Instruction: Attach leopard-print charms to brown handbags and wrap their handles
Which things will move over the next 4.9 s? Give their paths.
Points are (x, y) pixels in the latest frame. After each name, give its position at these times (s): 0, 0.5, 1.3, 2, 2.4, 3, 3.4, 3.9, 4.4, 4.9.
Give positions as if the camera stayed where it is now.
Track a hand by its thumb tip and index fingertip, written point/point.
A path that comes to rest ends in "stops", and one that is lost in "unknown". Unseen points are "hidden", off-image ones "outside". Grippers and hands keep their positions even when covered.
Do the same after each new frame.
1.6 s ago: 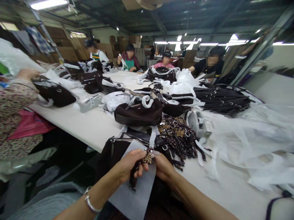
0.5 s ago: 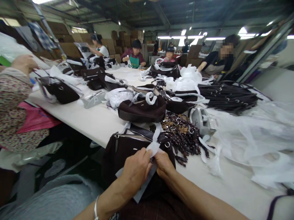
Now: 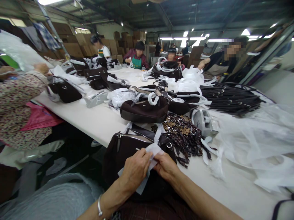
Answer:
white wrapping sheet: (146, 166) (142, 167) (139, 169) (134, 169) (134, 170) (135, 173) (134, 171) (133, 172) (138, 167) (133, 167)
left hand: (147, 161)/(152, 154) (144, 160)/(151, 152) (151, 154)/(146, 152) (148, 157)/(147, 153) (147, 159)/(148, 154) (148, 161)/(150, 153) (149, 152)/(145, 156) (145, 159)/(146, 156) (148, 161)/(147, 150) (144, 156)/(146, 153)
right hand: (150, 153)/(150, 151) (149, 158)/(148, 155) (150, 153)/(149, 153) (156, 161)/(150, 155) (152, 160)/(151, 163) (151, 156)/(150, 158) (149, 155)/(149, 158) (149, 155)/(149, 156) (146, 155)/(148, 154) (152, 151)/(149, 148)

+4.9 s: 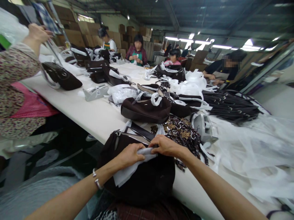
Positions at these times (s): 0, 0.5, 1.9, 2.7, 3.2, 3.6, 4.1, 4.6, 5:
white wrapping sheet: (131, 168) (131, 168) (130, 170) (138, 161) (134, 166) (131, 169) (134, 171) (131, 169) (128, 171)
left hand: (143, 158)/(145, 154) (146, 157)/(144, 154) (147, 157)/(146, 157) (149, 154)/(145, 157) (148, 154)/(146, 156) (147, 155)/(146, 156) stops
right hand: (152, 152)/(148, 149) (154, 152)/(153, 147) (198, 134)/(198, 133) (214, 129)/(214, 130) unknown

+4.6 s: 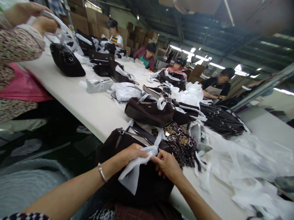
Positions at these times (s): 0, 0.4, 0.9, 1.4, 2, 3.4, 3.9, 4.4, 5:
white wrapping sheet: (134, 169) (131, 171) (128, 177) (125, 176) (127, 167) (131, 170) (138, 167) (140, 166) (136, 171)
left hand: (149, 157)/(148, 157) (150, 157)/(148, 158) (138, 169)/(141, 159) (129, 167)/(131, 162) (129, 175)/(125, 172) (132, 176)/(130, 176) (132, 178)/(131, 172) (133, 179)/(135, 172) (133, 184)/(138, 177)
right hand: (151, 157)/(157, 161) (151, 158)/(146, 147) (144, 159)/(139, 154) (138, 176)/(136, 175) (133, 164)/(134, 162) (206, 140)/(207, 141) unknown

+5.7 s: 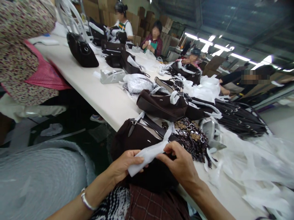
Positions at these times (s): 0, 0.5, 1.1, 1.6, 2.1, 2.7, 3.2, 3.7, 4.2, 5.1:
dark brown zippered handbag: (145, 150) (145, 150) (145, 150) (149, 153) (150, 156) (153, 152) (152, 152) (154, 147) stops
white wrapping sheet: (147, 156) (139, 166) (146, 162) (146, 162) (146, 162) (149, 166) (153, 164) (156, 163) (157, 164) (153, 166)
left hand: (146, 160)/(149, 156) (146, 162)/(146, 161) (125, 150)/(121, 148) (129, 138)/(126, 133) (141, 137)/(143, 127) (161, 154)/(166, 153) (162, 154)/(165, 153) (163, 154)/(166, 152) (164, 156)/(165, 155) (170, 149)/(166, 153)
right hand: (156, 153)/(164, 152) (152, 160)/(143, 152) (184, 152)/(185, 157) (176, 150)/(175, 153) (176, 154)/(175, 152) (176, 154)/(174, 151) (176, 153)/(173, 148) (182, 149)/(181, 152) (167, 146)/(169, 151) (172, 147)/(171, 150)

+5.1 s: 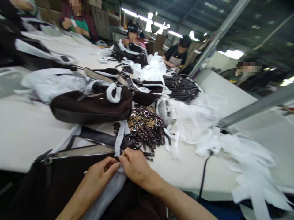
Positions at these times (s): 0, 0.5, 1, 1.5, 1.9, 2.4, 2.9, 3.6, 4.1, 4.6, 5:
white wrapping sheet: (109, 193) (114, 182) (112, 187) (112, 187) outside outside outside (106, 195) (105, 201) (109, 197) (109, 193)
left hand: (121, 161)/(120, 166) (126, 162)/(121, 165) (126, 163)/(121, 164) (125, 164)/(121, 164) (150, 158)/(151, 146) (188, 146)/(188, 151) (162, 147)/(163, 152) (112, 158)/(113, 163) (122, 163)/(119, 171) (125, 160)/(117, 156) (119, 153)/(119, 151)
right hand: (123, 156)/(124, 161) (180, 154)/(179, 151) (172, 155)/(170, 158) (177, 150)/(175, 153) (188, 135)/(186, 133) (230, 139)/(232, 135) (196, 151)/(194, 139) (131, 156)/(131, 161) (127, 153)/(127, 158) (132, 148)/(131, 153) (129, 147)/(128, 150)

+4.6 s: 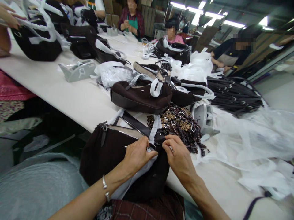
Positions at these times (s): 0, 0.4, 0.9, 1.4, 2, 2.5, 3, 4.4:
left hand: (154, 152)/(148, 146) (150, 143)/(150, 142) (150, 143)/(150, 141) (150, 143)/(150, 141) (146, 147)/(148, 147) (149, 144)/(149, 143) (156, 144)/(154, 145) (150, 149)/(149, 146)
right hand: (166, 144)/(163, 147) (161, 141)/(159, 144) (159, 140)/(158, 143) (158, 140)/(156, 143) (156, 139)/(155, 145) (155, 141)/(154, 145) (157, 140)/(158, 144) (152, 146)/(154, 148)

